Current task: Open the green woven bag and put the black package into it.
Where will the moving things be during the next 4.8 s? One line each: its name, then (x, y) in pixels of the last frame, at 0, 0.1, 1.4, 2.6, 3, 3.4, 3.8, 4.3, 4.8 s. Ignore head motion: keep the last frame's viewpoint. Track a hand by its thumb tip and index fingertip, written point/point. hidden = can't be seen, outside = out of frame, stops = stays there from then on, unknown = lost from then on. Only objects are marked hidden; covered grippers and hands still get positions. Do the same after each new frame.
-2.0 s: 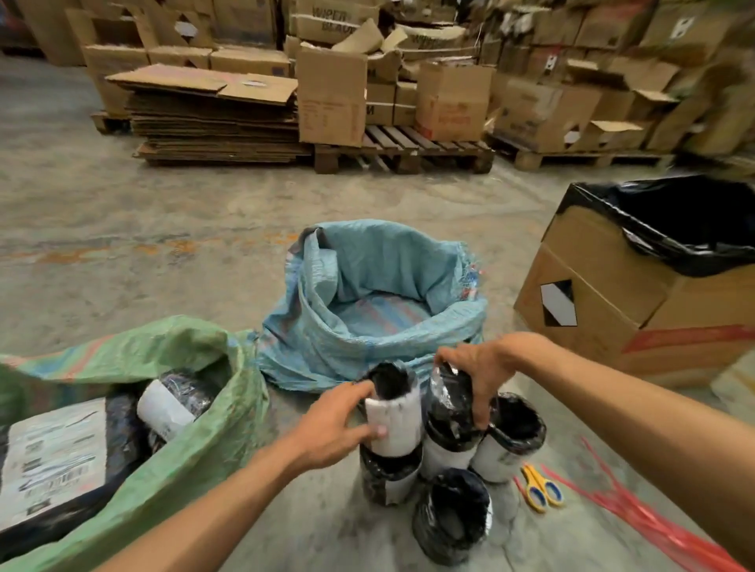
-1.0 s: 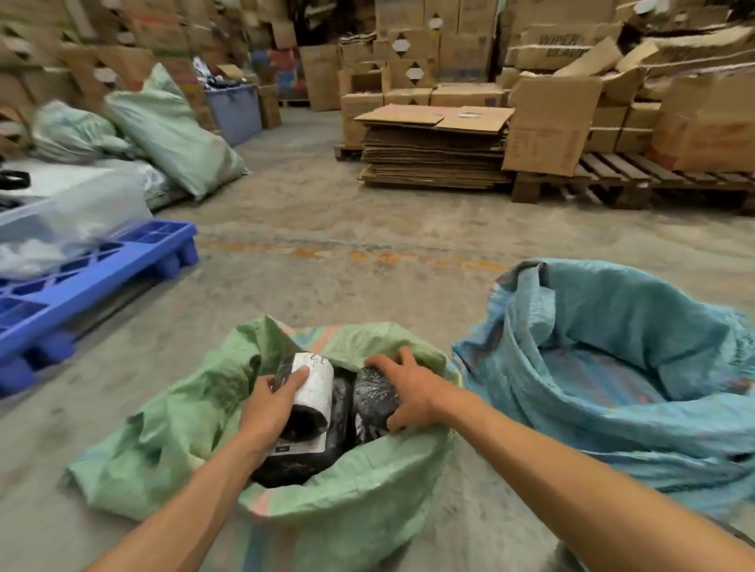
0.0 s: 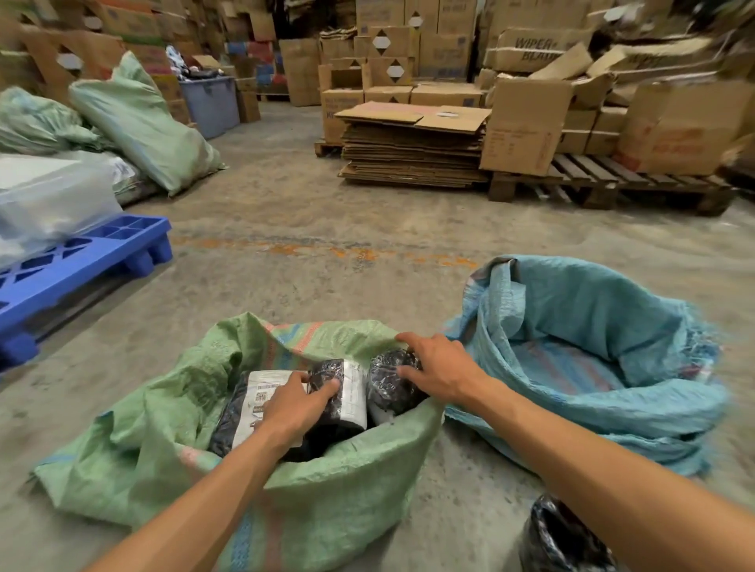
green woven bag: (260, 454) (260, 454) (260, 454) (277, 447) (282, 446) (280, 444) (281, 446) (296, 439) (292, 443)
black wrapped package with white label: hidden hidden (562, 438) (211, 391) (183, 417) hidden hidden hidden hidden
black wrapped package with white label: hidden hidden (665, 481) (244, 394) (218, 380) (196, 377) (175, 394) (150, 423) (188, 432)
left hand: (337, 374)/(308, 377) (337, 378)/(311, 380) (549, 400)/(538, 391) (186, 365)/(185, 363) (126, 410)/(100, 390) (116, 377)/(112, 373) (156, 392)/(117, 400) (159, 402)/(123, 379) (214, 381)/(146, 363)
right hand: (394, 365)/(397, 329) (409, 372)/(404, 335) (630, 464)/(634, 405) (243, 369)/(254, 330) (215, 393)/(254, 338) (207, 414)/(240, 341) (190, 436)/(208, 371) (161, 466)/(178, 378) (210, 455)/(226, 394)

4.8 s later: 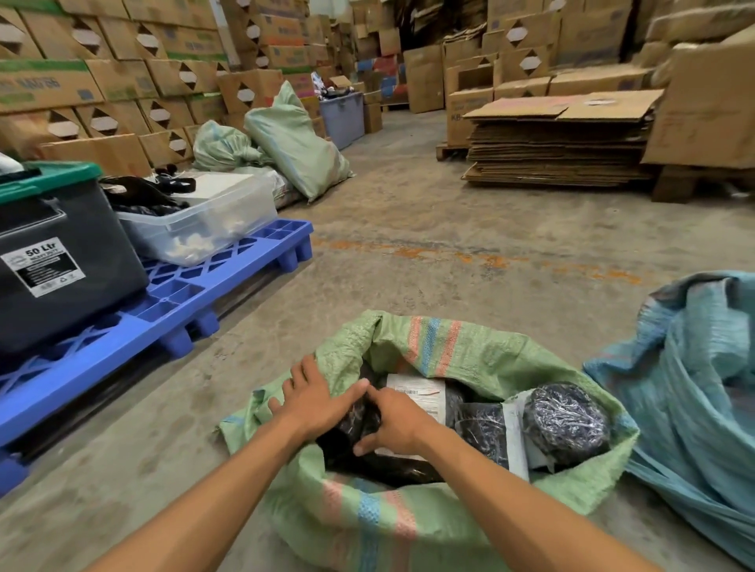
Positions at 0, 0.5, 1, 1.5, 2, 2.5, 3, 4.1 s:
green woven bag: (431, 454) (422, 461) (422, 461) (422, 461) (422, 461) (422, 461) (422, 461) (458, 409)
black wrapped package with white label: (352, 427) hidden hidden hidden (414, 431) hidden hidden hidden
black wrapped package with white label: outside outside outside outside (704, 351) (391, 389) (394, 394) hidden
black wrapped package with white label: outside outside outside outside outside (452, 398) (452, 418) hidden
left hand: (364, 378)/(306, 351) (449, 352)/(440, 331) outside outside (668, 312)/(649, 289) (387, 356)/(366, 353) (389, 347)/(372, 346) (371, 255)/(352, 227)
right hand: (355, 449)/(366, 390) (504, 352)/(494, 330) outside outside outside (428, 344)/(460, 349) (447, 348)/(473, 339) (613, 335)/(600, 339)

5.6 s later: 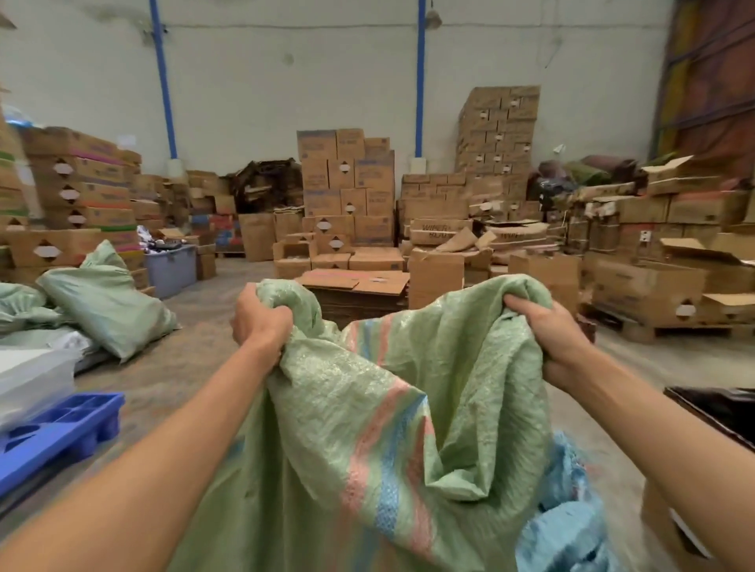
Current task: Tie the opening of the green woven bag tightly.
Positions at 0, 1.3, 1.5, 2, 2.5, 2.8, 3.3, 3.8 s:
green woven bag: (383, 436) (379, 528) (372, 510) (415, 516) (435, 474) (410, 452) (447, 435) (445, 420)
left hand: (277, 313)/(270, 294) (266, 394)/(266, 374) (202, 366)/(206, 341) (304, 332)/(304, 332) (259, 351)/(255, 349) (263, 289)/(259, 276) (287, 302)/(279, 308) (196, 293)/(193, 284)
right hand: (502, 297)/(495, 295) (564, 376)/(553, 369) (693, 385)/(687, 361) (651, 318)/(617, 330) (650, 347)/(648, 356) (617, 285)/(598, 280) (642, 292)/(624, 320) (724, 314)/(733, 312)

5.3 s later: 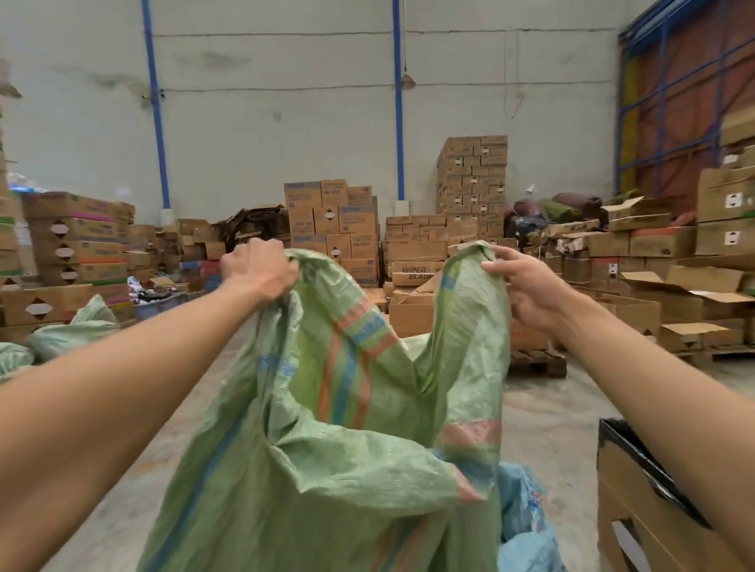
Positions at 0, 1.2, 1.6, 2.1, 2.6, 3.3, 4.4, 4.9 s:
green woven bag: (348, 430) (357, 448) (340, 441) (372, 440) (349, 440) (336, 444) (297, 492) (298, 485)
left hand: (294, 255)/(270, 263) (336, 329)/(345, 320) (327, 243)/(329, 243) (377, 367)/(370, 293) (334, 276)/(335, 277) (378, 314)/(371, 280) (272, 341)/(268, 331) (269, 519)/(310, 462)
right hand: (477, 268)/(471, 251) (438, 287)/(423, 261) (357, 356)/(356, 293) (398, 252)/(392, 249) (344, 299)/(369, 221) (391, 243)/(377, 222) (324, 311)/(349, 306) (310, 291)/(336, 291)

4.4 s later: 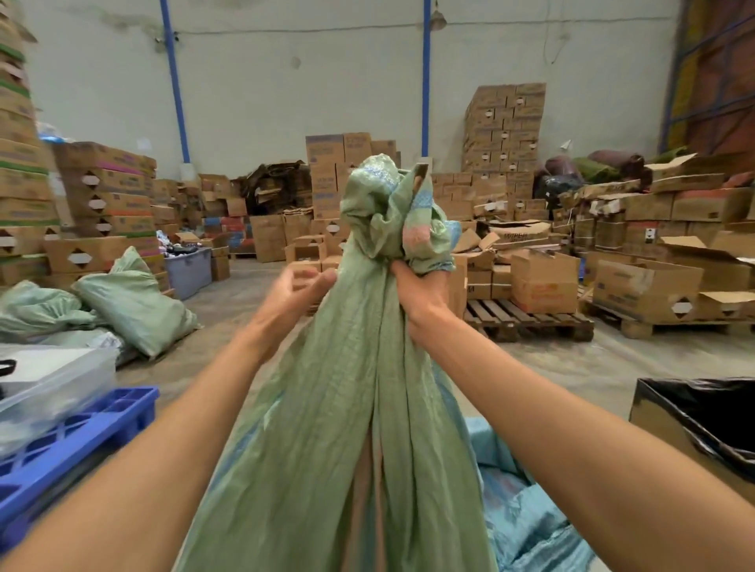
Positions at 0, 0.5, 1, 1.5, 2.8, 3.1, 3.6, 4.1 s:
green woven bag: (360, 425) (347, 418) (413, 459) (530, 542) outside outside outside outside
red plastic string: hidden hidden hidden hidden outside outside (517, 476) (484, 493)
left hand: (345, 280)/(326, 276) (345, 444)/(371, 399) (441, 388)/(451, 372) (532, 474)/(517, 451) outside (551, 543)/(526, 547) (477, 494)/(491, 497) (468, 518)/(467, 489)
right hand: (386, 256)/(406, 254) (373, 235)/(395, 237) (424, 197)/(451, 203) (490, 295)/(497, 298) outside outside (532, 487)/(536, 496) (475, 493)/(474, 496)

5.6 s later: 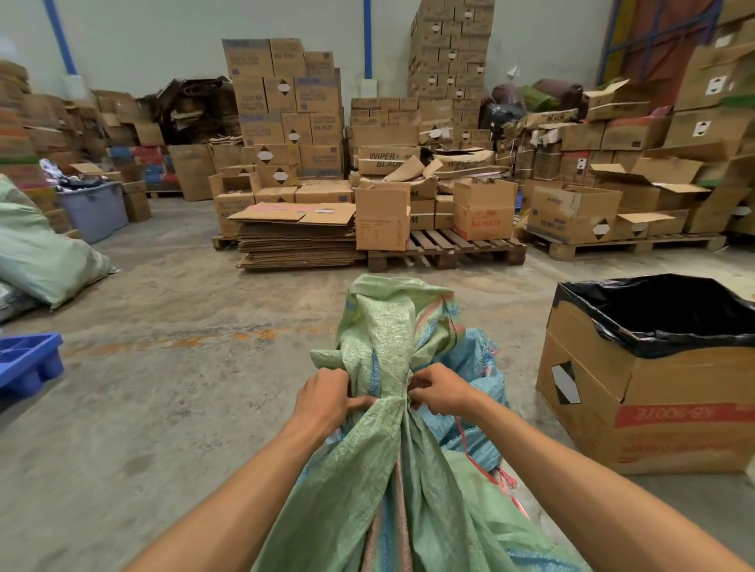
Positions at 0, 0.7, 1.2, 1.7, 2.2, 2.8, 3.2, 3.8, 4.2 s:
green woven bag: (389, 466) (397, 460) (408, 468) stops
red plastic string: (461, 434) (413, 393) (456, 437) (424, 412) (393, 384) (400, 357) (383, 370) stops
left hand: (377, 396)/(343, 402) (374, 387)/(361, 397) (360, 387)/(363, 383) (342, 373)/(342, 377) (395, 387)/(390, 390) (386, 380)/(388, 380) (387, 385)/(375, 372) (393, 401)/(369, 381) (383, 394)/(369, 370)
right hand: (415, 392)/(409, 400) (415, 395)/(413, 398) (414, 393)/(411, 396) (430, 407)/(443, 428) (424, 371)/(423, 387) (412, 379)/(408, 371) (392, 383)/(390, 379) (392, 382)/(393, 379) (398, 379)/(398, 373)

